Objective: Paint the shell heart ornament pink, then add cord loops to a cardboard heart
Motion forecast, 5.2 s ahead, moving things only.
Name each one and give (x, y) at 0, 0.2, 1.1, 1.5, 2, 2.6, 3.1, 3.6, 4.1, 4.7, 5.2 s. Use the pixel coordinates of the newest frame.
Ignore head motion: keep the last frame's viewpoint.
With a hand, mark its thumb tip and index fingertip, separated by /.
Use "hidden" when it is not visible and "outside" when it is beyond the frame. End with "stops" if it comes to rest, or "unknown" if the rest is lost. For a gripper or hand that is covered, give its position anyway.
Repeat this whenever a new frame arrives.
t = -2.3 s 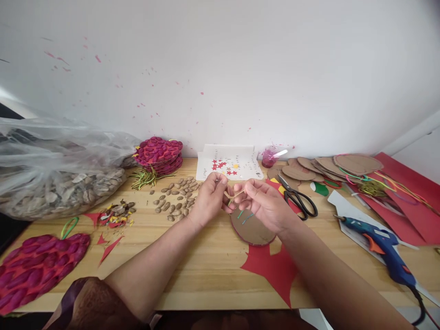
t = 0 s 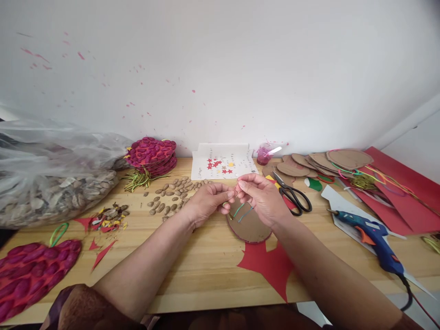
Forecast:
small bunch of yellow-green cord: (234, 191) (235, 193) (230, 198) (232, 196) (231, 195) (231, 199) (228, 198) (228, 197) (228, 200) (228, 199) (223, 197)
left hand: (241, 194)/(236, 197) (243, 200)/(239, 198) (235, 188)/(231, 187) (239, 199)/(235, 198) (239, 192)/(228, 191) (237, 192)/(227, 189) (238, 187)/(230, 183) (238, 185)/(230, 183) (241, 185)/(231, 187) (239, 187)/(231, 188) (227, 176)/(223, 181)
right hand: (238, 182)/(240, 182) (238, 182)/(240, 182) (233, 192)/(235, 196) (234, 189)/(238, 196) (235, 191)/(237, 194) (234, 191)/(233, 192) (232, 192)/(235, 197) (232, 190)/(230, 192) (235, 189)/(234, 192) (240, 182)/(240, 186) (236, 192)/(240, 197)

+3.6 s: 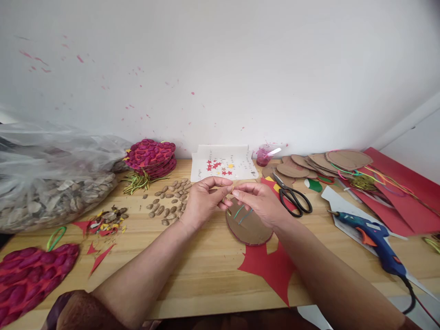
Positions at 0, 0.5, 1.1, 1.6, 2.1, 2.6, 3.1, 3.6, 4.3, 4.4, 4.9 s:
small bunch of yellow-green cord: (228, 199) (228, 202) (228, 201) (223, 199) (221, 203) (229, 202) (240, 197) (226, 200) (226, 204) (227, 202) (232, 200)
left hand: (238, 187)/(230, 185) (241, 187)/(231, 189) (239, 188)/(231, 189) (227, 178)/(223, 183) (226, 178)/(222, 184) (230, 177)/(231, 188) (240, 196)/(239, 203) (238, 184)/(232, 191) (237, 182)/(230, 188) (236, 182)/(230, 189) (236, 186)/(240, 197)
right hand: (232, 192)/(230, 194) (235, 191)/(234, 194) (240, 184)/(240, 188) (236, 194)/(240, 199) (228, 216)/(232, 220) (236, 192)/(235, 198) (246, 179)/(249, 183) (228, 196)/(231, 204) (228, 196)/(230, 203) (229, 194)/(231, 199) (235, 187)/(238, 192)

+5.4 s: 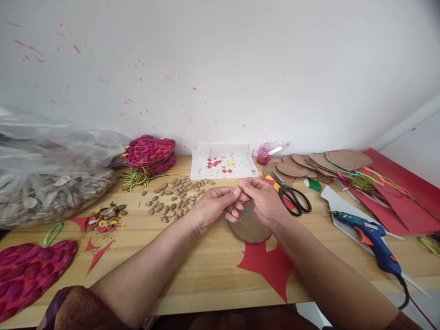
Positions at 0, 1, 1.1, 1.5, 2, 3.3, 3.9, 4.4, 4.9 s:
small bunch of yellow-green cord: (237, 194) (234, 196) (235, 198) (238, 198) (244, 194) (233, 202) (228, 195) stops
left hand: (245, 190)/(247, 201) (232, 186)/(241, 189) (233, 188)/(243, 196) (240, 191)/(245, 203) (250, 200)/(248, 212) (240, 190)/(242, 196) (232, 180)/(231, 185) (228, 182)/(230, 186) (234, 191)/(232, 185)
right hand: (240, 182)/(244, 192) (237, 182)/(241, 188) (239, 180)/(243, 186) (243, 178)/(246, 184) (247, 175)/(252, 182) (237, 181)/(238, 186) (233, 196)/(231, 197) (236, 196)/(234, 198) (236, 195)/(236, 198)

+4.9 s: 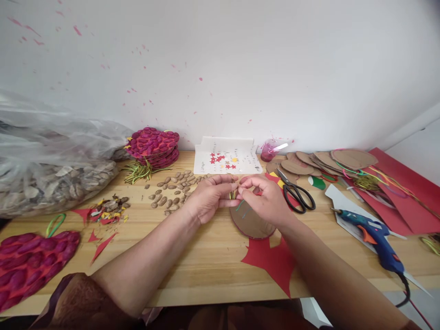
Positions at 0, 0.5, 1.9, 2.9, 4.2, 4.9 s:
small bunch of yellow-green cord: (234, 192) (233, 192) (237, 188) (227, 192) (244, 191) (244, 190)
left hand: (240, 186)/(238, 180) (237, 189)/(238, 179) (243, 186)/(243, 185) (236, 184)/(234, 190) (237, 189)/(241, 177) (247, 190)/(246, 198)
right hand: (241, 190)/(241, 194) (243, 191)/(241, 193) (242, 181)/(242, 189) (284, 153)/(290, 169) (247, 177)/(251, 186) (243, 179)/(245, 187)

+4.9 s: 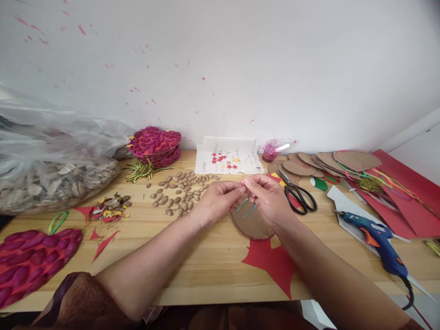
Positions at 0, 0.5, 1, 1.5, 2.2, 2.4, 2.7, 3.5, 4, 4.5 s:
small bunch of yellow-green cord: (245, 190) (250, 187) (239, 186) (242, 187) (248, 190) (248, 192) (248, 193) (234, 179) (231, 186) (230, 192)
left hand: (248, 190)/(247, 199) (247, 194)/(243, 207) (233, 177)/(236, 169) (248, 191)/(242, 178) (250, 190)/(252, 190) (247, 190)/(252, 191) (247, 190)/(251, 192) (235, 179)/(237, 181) (232, 180)/(237, 181) (238, 180)/(241, 184)
right hand: (244, 179)/(246, 188) (254, 174)/(255, 181) (249, 176)/(249, 181) (242, 181)/(240, 184) (250, 175)/(248, 180) (250, 175)/(249, 179) (250, 175)/(250, 179) (249, 179)/(244, 170) (242, 184)/(236, 167) (239, 190)/(233, 174)

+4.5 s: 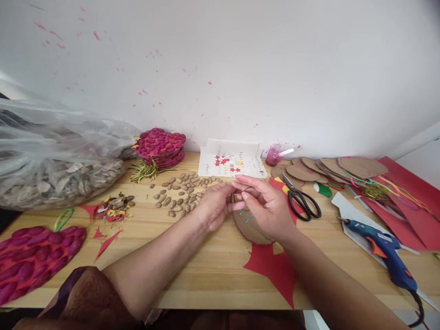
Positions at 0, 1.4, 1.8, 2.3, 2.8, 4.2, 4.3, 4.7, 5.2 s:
small bunch of yellow-green cord: (233, 195) (240, 190) (242, 192) (244, 193) (245, 193) (242, 194) (242, 194) (242, 194) (239, 183)
left hand: (241, 183)/(245, 187) (242, 184)/(241, 190) (245, 194)/(245, 198) (249, 194)/(247, 200) (248, 193)/(251, 198) (245, 195)/(246, 200) (246, 196)/(246, 199) (246, 197)/(245, 200) (243, 187)/(238, 189)
right hand: (243, 193)/(237, 178) (244, 185)/(248, 193) (248, 187)/(249, 190) (247, 186)/(249, 188) (248, 185)/(250, 188) (247, 191)/(245, 194) (248, 190)/(247, 194) (247, 191)/(246, 195) (248, 185)/(253, 195)

